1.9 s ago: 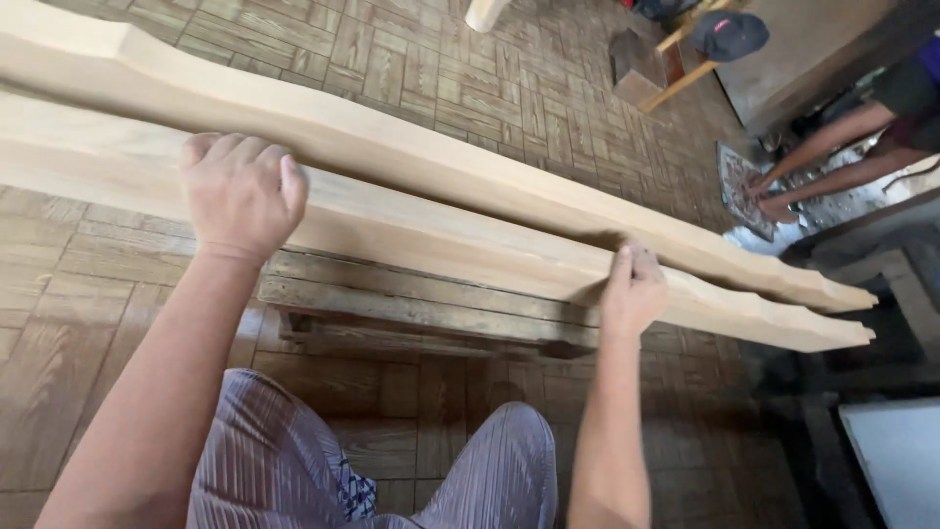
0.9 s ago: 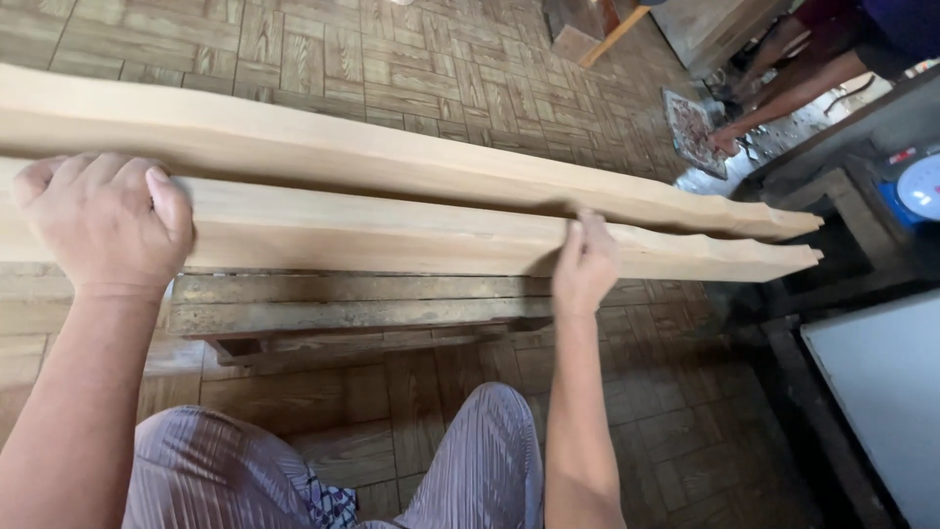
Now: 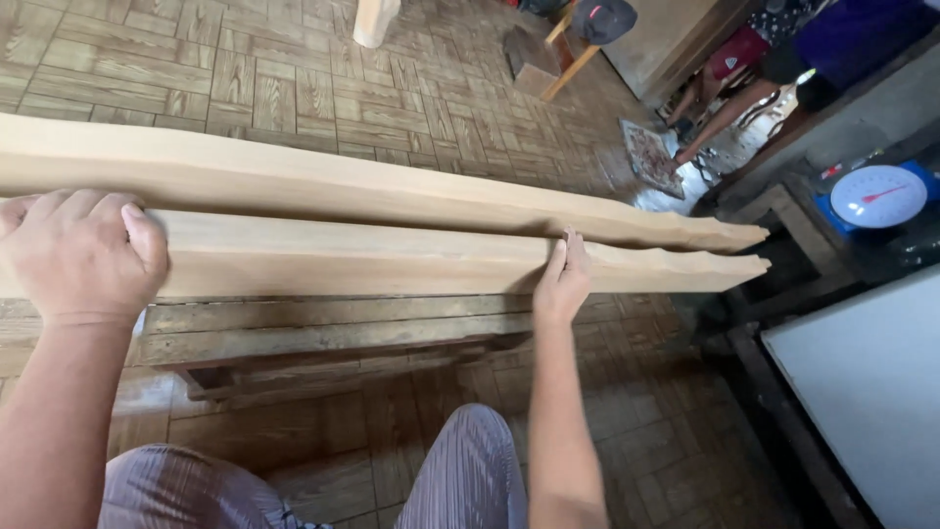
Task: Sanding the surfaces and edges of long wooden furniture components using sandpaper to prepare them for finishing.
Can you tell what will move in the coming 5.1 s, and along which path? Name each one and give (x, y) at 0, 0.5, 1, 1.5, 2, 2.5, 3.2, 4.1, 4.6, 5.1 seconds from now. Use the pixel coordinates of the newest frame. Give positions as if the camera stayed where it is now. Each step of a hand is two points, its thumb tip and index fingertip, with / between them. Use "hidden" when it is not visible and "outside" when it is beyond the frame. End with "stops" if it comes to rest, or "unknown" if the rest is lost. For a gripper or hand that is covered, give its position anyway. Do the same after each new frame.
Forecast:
long carved wooden plank: (338, 256) (338, 260) (338, 261) (347, 262) (331, 260) (324, 264) (334, 264) (363, 257) (373, 260) (365, 270)
folded reddish sandpaper: (566, 238) (390, 247) (586, 254) (545, 246) hidden hidden (268, 237) (408, 225) (629, 250) (438, 248)
left hand: (128, 208)/(125, 239) (123, 213)/(119, 246) (123, 212)/(125, 250) (130, 213)/(124, 244) (133, 212)/(135, 238) (143, 218)/(138, 224) (138, 219)/(138, 222) (333, 226)/(318, 237) (339, 228)/(320, 239) (337, 242)/(318, 246)
right hand: (564, 245)/(567, 229) (380, 279)/(369, 272) (588, 266)/(595, 250) (554, 258)/(545, 239) (479, 236)/(467, 223) (387, 254)/(366, 229) (248, 268)/(241, 239) (394, 246)/(389, 230) (635, 253)/(628, 247) (420, 271)/(416, 250)

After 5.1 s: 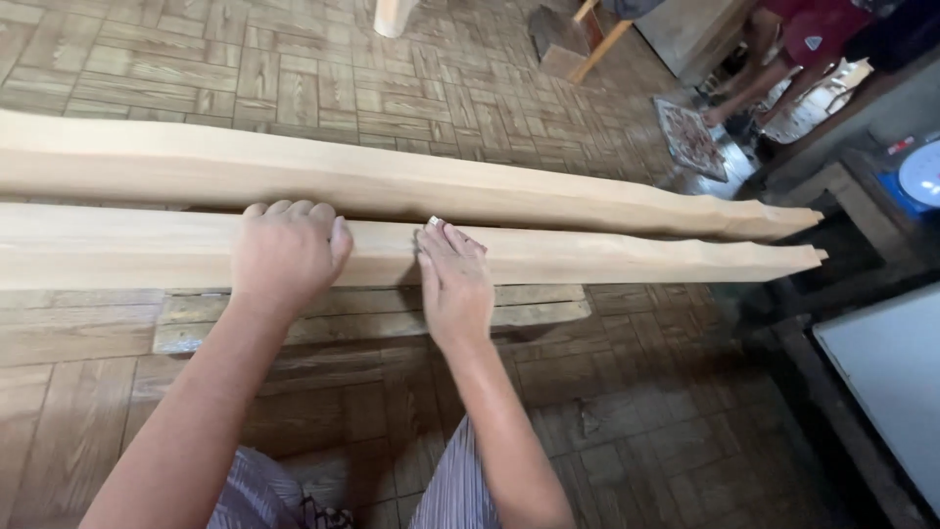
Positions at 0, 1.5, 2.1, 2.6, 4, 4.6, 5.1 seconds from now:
long carved wooden plank: (367, 254) (360, 264) (356, 250) (357, 257) (365, 275) (370, 246) (331, 255)
folded reddish sandpaper: (439, 229) (584, 237) (569, 225) (621, 317) (598, 320) (598, 339) (486, 299)
left hand: (337, 225)/(319, 230) (333, 241)/(321, 256) (376, 233)/(329, 220) (351, 285)/(327, 240) (334, 262)/(325, 274) (378, 246)/(316, 222) (389, 274)/(386, 259)
right hand: (421, 253)/(417, 232) (588, 231)/(582, 231) (574, 241)/(572, 224) (645, 320)/(644, 316) (620, 329)/(617, 320) (627, 342)/(618, 335) (513, 294)/(515, 307)

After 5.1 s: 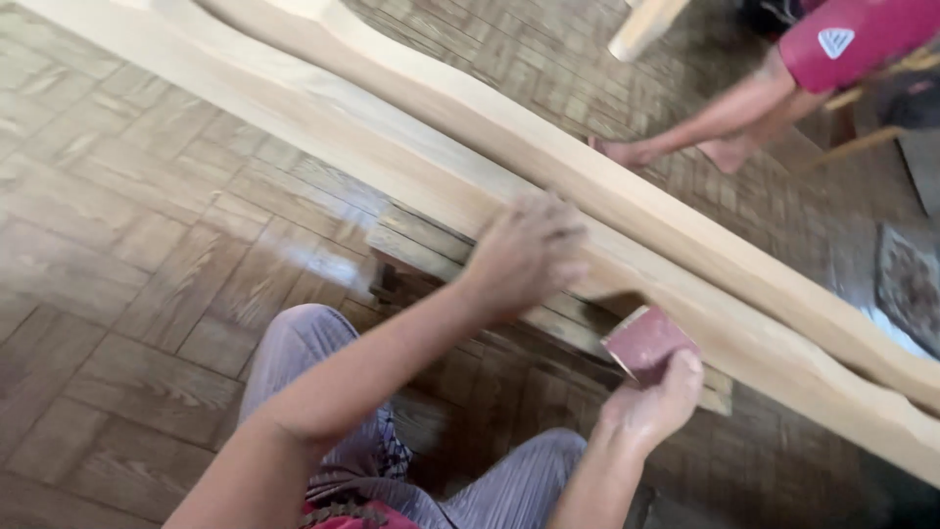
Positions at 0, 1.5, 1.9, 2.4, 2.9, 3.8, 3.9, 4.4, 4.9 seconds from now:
long carved wooden plank: (536, 235) (542, 244) (522, 223) (513, 217) (516, 231) (511, 261) (510, 256) (513, 256) (505, 235)
folded reddish sandpaper: (648, 344) (464, 175) (270, 139) (290, 150) (293, 144) (248, 168) (249, 164) (250, 158) (249, 139)
left hand: (579, 276)/(580, 262) (466, 198)/(488, 175) (212, 125)/(239, 132) (254, 154)/(279, 135) (297, 134)/(318, 107) (242, 172)/(273, 134) (242, 170)/(276, 132) (240, 169)/(281, 141) (191, 150)/(196, 134)
right hand: (678, 354)/(677, 366) (692, 277)/(692, 275) (654, 290)/(694, 279) (712, 285)/(707, 282) (765, 306)/(754, 330) (753, 313)/(732, 324) (730, 310)/(710, 313) (726, 301)/(696, 289) (705, 286)/(679, 279)

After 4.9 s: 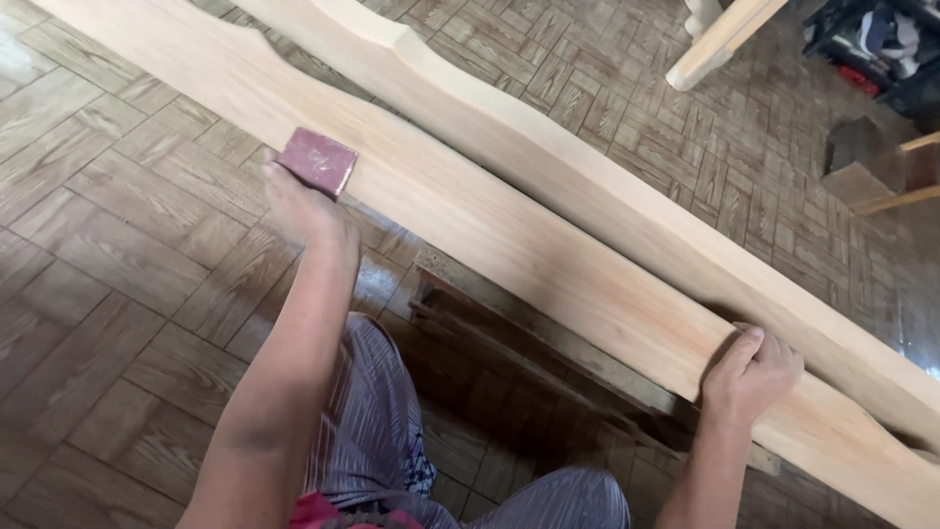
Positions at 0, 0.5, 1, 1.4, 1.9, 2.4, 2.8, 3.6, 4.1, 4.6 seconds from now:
long carved wooden plank: (551, 267) (553, 270) (546, 268) (542, 275) (546, 273) (527, 265) (517, 258) (517, 282) (517, 282) (557, 273)
folded reddish sandpaper: (317, 160) (424, 176) (433, 185) (586, 297) (395, 168) (324, 154) (455, 241) (534, 267) (692, 322) (665, 320)
left hand: (266, 169)/(270, 153) (442, 187)/(445, 159) (458, 195)/(448, 174) (594, 338)/(609, 325) (375, 194)/(408, 158) (289, 168)/(320, 138) (479, 276)/(485, 248) (535, 292)/(557, 291) (549, 241)/(555, 228) (495, 186)/(489, 179)
right hand: (759, 339)/(730, 328) (740, 331)/(711, 331) (701, 334)/(698, 324) (701, 333)/(691, 311) (699, 328)/(697, 310) (701, 327)/(698, 312) (703, 328)/(703, 316) (627, 302)/(640, 274) (689, 322)/(690, 328) (656, 316)/(658, 309)

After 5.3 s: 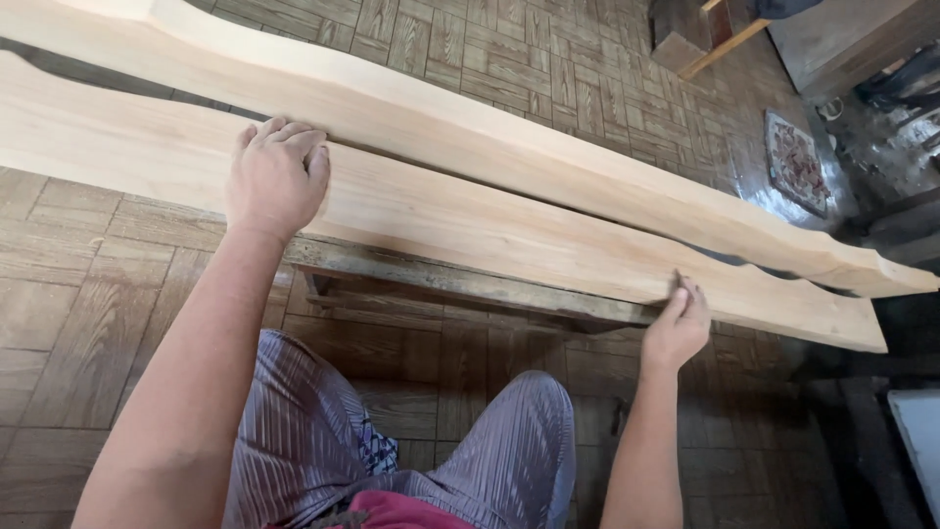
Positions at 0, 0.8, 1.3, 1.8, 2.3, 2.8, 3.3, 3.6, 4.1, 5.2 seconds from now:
long carved wooden plank: (441, 217) (304, 221) (385, 231) (375, 224) (382, 216) (383, 217) (396, 227) (393, 225) (403, 225) (410, 227)
folded reddish sandpaper: (680, 284) (520, 250) (406, 226) (655, 283) (405, 203) (615, 265) (475, 237) (663, 278) (392, 233) (682, 290)

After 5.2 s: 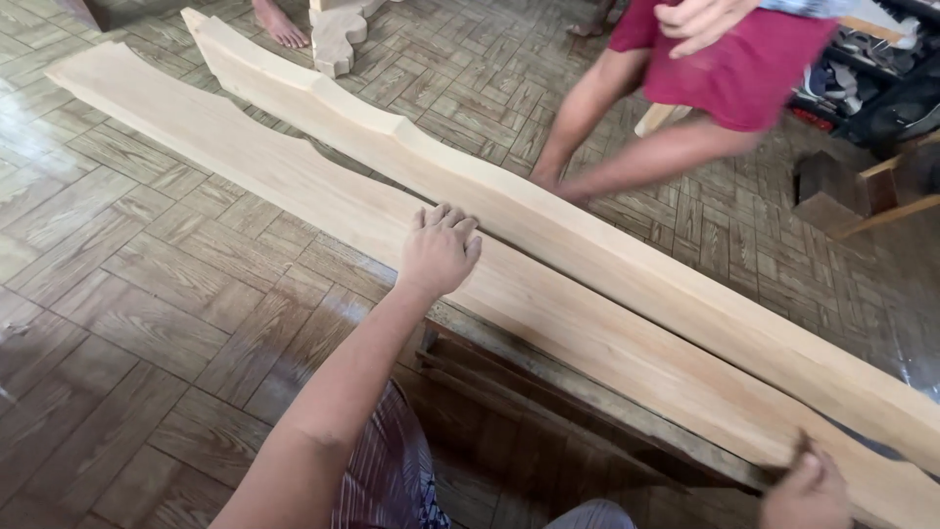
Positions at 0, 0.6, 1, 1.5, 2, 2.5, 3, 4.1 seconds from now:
long carved wooden plank: (536, 306) (560, 317) (571, 317) (545, 313) (542, 301) (547, 314) stops
folded reddish sandpaper: (803, 448) (571, 341) (831, 456) (543, 295) (758, 405) (564, 292) (572, 322) (430, 236)
left hand: (480, 237)/(476, 224) (478, 241)/(476, 228) (483, 241)/(477, 226) (479, 241)/(475, 226) (480, 237)/(476, 224) (524, 260)/(523, 253) (574, 311)/(569, 319) (444, 244)/(453, 244)
right hand: (811, 454)/(806, 432) (547, 347)/(550, 327) (836, 464)/(836, 451) (531, 297)/(531, 285) (764, 404)/(761, 398) (579, 298)/(572, 294) (622, 316)/(615, 305) (681, 345)/(685, 342)

